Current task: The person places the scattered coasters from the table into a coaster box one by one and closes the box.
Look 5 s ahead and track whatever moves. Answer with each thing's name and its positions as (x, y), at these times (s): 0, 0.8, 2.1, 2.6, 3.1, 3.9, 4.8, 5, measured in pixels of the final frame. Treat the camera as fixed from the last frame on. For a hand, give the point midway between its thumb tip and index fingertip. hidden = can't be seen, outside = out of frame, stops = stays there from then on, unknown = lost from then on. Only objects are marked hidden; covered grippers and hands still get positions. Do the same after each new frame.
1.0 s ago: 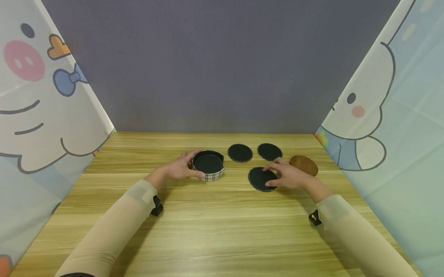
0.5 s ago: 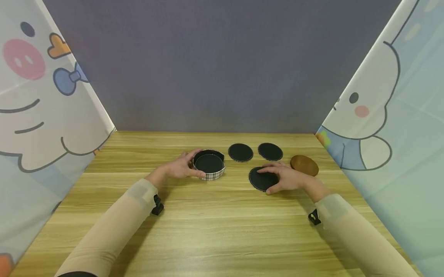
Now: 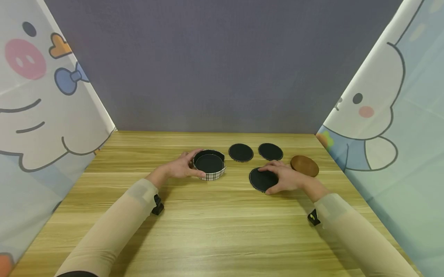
black round coaster: (264, 179) (255, 170) (228, 158) (218, 160) (210, 160) stops
right hand: (263, 184) (252, 173) (224, 160) (214, 162) (206, 162) stops

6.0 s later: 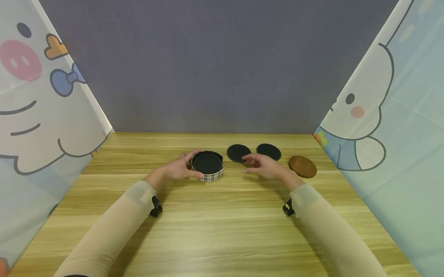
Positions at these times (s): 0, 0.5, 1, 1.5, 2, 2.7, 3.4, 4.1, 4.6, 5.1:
black round coaster: (239, 153) (239, 153) (238, 153) (238, 153) (240, 159) (241, 165) (241, 167) (242, 168) (242, 168) (244, 165)
right hand: (243, 167) (247, 162) (237, 155) (235, 155) (237, 162) (238, 168) (237, 169) (238, 171) (239, 170) (241, 168)

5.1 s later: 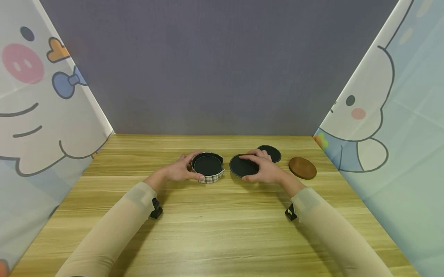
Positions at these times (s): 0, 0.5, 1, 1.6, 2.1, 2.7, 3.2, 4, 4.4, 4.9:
black round coaster: (244, 166) (241, 167) (231, 163) (215, 163) (209, 163) stops
right hand: (241, 169) (237, 170) (227, 166) (211, 166) (205, 166) (204, 167) (204, 168) (228, 161) (245, 162) (265, 155)

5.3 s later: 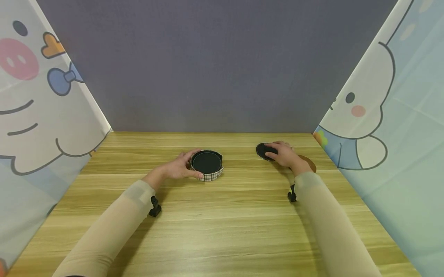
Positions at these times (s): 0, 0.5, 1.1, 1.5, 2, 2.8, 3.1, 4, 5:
black round coaster: (268, 152) (267, 151) (266, 156) (265, 162) (262, 168) (256, 170) (256, 170) (254, 171) (239, 162)
right hand: (267, 149) (265, 150) (264, 156) (262, 163) (259, 169) (255, 171) (253, 173) (250, 173) (235, 164)

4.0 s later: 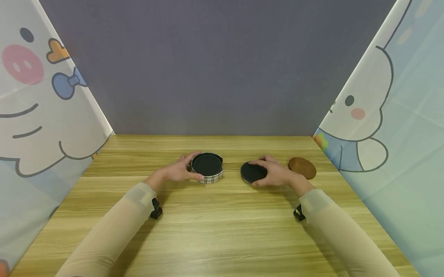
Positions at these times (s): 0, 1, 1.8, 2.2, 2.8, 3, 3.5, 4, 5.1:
black round coaster: (254, 173) (239, 163) (222, 163) (214, 162) (208, 163) stops
right hand: (251, 175) (235, 166) (217, 166) (209, 165) (203, 166) (203, 166) (203, 167) (203, 168) (255, 166)

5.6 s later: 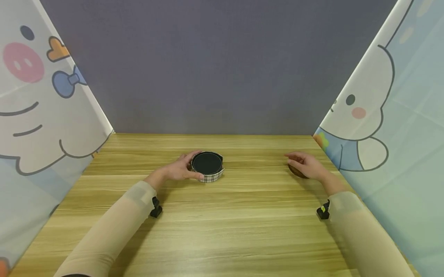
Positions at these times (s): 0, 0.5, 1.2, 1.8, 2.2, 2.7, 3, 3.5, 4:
brown round wooden lid: (299, 169) (301, 167) (299, 168) (281, 164) (269, 163) (248, 161) (234, 160) (214, 161) (206, 161)
right hand: (289, 160) (301, 164) (297, 170) (279, 166) (266, 164) (245, 162) (230, 162) (210, 163) (201, 165)

